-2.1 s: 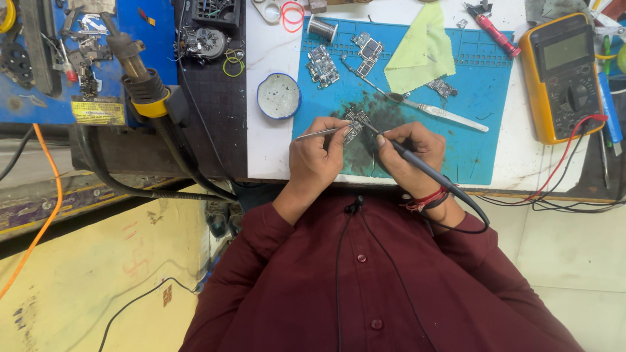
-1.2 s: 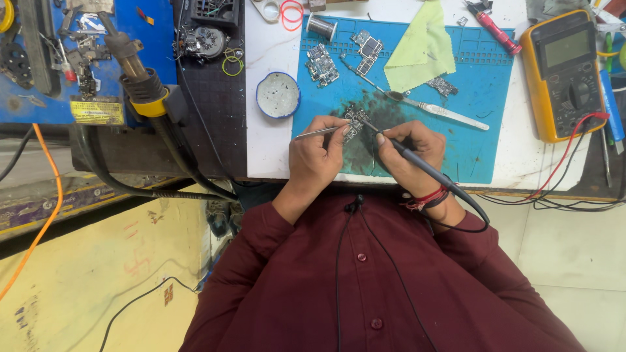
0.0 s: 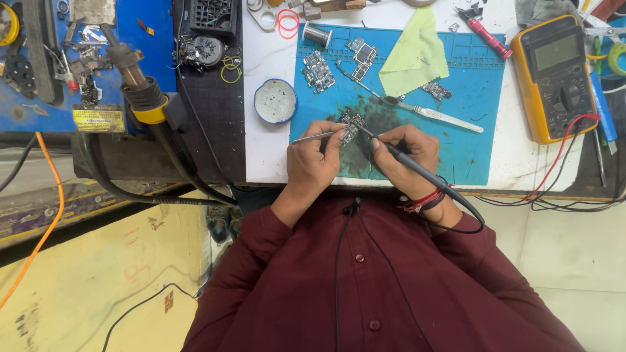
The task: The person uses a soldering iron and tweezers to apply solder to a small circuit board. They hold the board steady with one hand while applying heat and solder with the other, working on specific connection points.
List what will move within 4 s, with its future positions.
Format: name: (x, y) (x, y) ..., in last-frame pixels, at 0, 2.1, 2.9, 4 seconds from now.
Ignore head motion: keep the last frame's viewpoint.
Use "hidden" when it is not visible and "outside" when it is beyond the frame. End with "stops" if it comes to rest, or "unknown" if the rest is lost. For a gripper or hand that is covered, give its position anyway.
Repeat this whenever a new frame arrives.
metal tweezers: (317, 136) (331, 81) (326, 67) (301, 135)

